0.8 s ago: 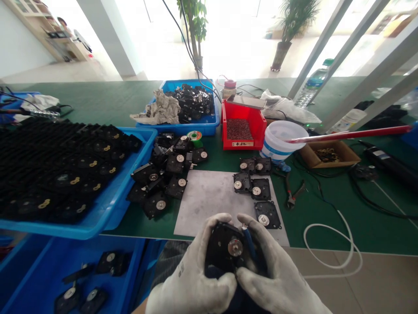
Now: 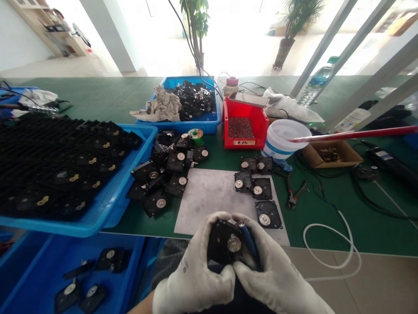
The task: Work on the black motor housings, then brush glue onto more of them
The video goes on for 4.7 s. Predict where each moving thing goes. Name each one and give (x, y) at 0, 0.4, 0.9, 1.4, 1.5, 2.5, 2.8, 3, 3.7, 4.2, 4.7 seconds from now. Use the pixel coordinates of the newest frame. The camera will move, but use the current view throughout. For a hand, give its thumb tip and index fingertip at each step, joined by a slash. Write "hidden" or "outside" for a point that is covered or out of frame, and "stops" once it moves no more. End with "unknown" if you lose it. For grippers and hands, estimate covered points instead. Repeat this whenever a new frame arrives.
black motor housing with metal disc: (226, 244) (220, 236) (221, 242) (220, 241) (221, 241) hidden hidden hidden (222, 244) stops
blue connector tool with white cable: (249, 242) (252, 238) (248, 247) (248, 247) (249, 247) (265, 247) (266, 247) (267, 247) (261, 255) stops
left hand: (224, 267)/(229, 219) (230, 239)/(225, 217) (227, 249)/(226, 221) stops
right hand: (235, 260)/(232, 217) (250, 230)/(244, 232) (241, 239)/(242, 243) (243, 240)/(241, 243) (242, 240)/(241, 244) (244, 245)/(240, 240) (244, 246)/(239, 241) (245, 248)/(240, 240) (247, 234)/(253, 257) (246, 234)/(247, 250) (248, 235)/(248, 250)

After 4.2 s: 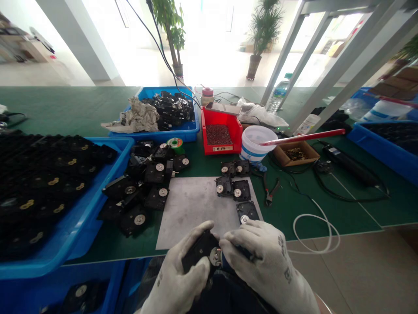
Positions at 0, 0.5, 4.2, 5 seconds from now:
blue connector tool with white cable: (231, 256) (231, 256) (279, 168) (279, 168)
left hand: (212, 257)/(210, 226) (210, 257)/(211, 226) (204, 262)/(211, 233) (205, 234)/(222, 234)
right hand: (225, 238)/(227, 253) (226, 238)/(228, 253) (201, 263)/(218, 260) (201, 261)/(222, 256)

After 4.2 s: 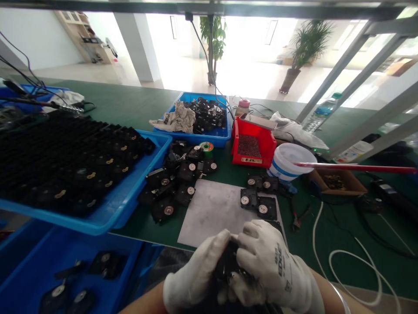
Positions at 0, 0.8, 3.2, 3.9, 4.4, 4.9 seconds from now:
black motor housing with metal disc: (227, 262) (230, 257) (205, 218) (192, 220) (212, 221) (219, 233)
small round black and metal part: hidden hidden (225, 158) (226, 173) stops
left hand: (233, 270)/(238, 244) (241, 243)/(253, 248) (208, 231)/(207, 203) (193, 235)/(192, 199) (210, 244)/(219, 198) (214, 257)/(228, 210)
right hand: (230, 270)/(244, 273) (233, 268)/(247, 270) (221, 158)/(217, 160) (224, 228)/(213, 229) (233, 224)/(218, 223) (239, 239)/(223, 233)

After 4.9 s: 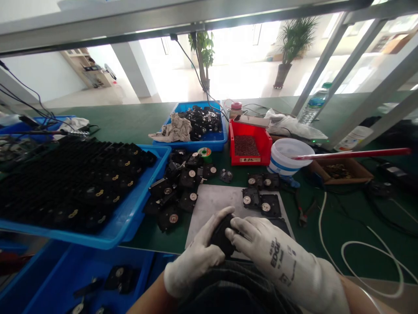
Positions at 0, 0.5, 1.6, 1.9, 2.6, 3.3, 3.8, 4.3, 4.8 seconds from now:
black motor housing with metal disc: (222, 235) (229, 239) (228, 235) (226, 236) (225, 245) (221, 251) (220, 251) (221, 252) (223, 248)
blue connector tool with white cable: (324, 185) (324, 185) (340, 186) (329, 185) (273, 243) (243, 251) (244, 253) (247, 254) (256, 248)
left hand: (219, 260)/(230, 212) (220, 250)/(223, 214) (236, 238)/(221, 220) (234, 234)/(223, 223) (231, 246)/(230, 226) (227, 255)/(228, 233) (226, 255)/(226, 232) (226, 255)/(227, 233) (226, 249)/(229, 227)
right hand: (241, 240)/(225, 235) (237, 248)/(229, 234) (323, 186)/(324, 184) (317, 180)/(326, 176) (281, 243)/(270, 239) (242, 244)/(236, 247) (240, 245)/(234, 247) (241, 247)/(235, 249) (253, 227)/(240, 240)

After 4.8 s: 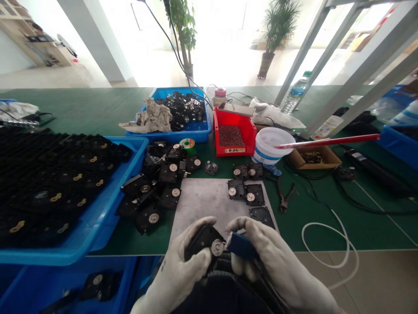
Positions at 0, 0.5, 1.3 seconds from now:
blue connector tool with white cable: (240, 245) (239, 252) (240, 254)
left hand: (211, 246)/(214, 221) (213, 255)/(218, 225) (212, 255)/(218, 226)
right hand: (237, 221)/(225, 235) (232, 238)/(232, 250) (232, 238)/(232, 252)

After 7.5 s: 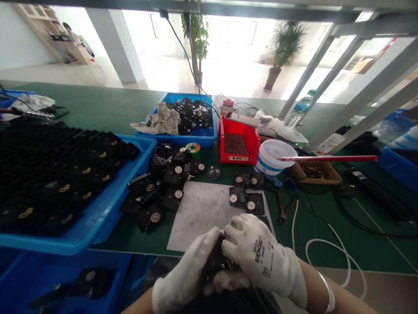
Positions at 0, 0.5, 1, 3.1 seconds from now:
black motor housing with metal disc: (219, 257) (219, 273) (219, 266) (198, 219)
left hand: (216, 275)/(221, 236) (234, 281)/(234, 247) (227, 252)/(240, 247) (182, 220)/(192, 198)
right hand: (205, 286)/(229, 256) (221, 272)/(239, 279) (217, 270)/(236, 269) unknown

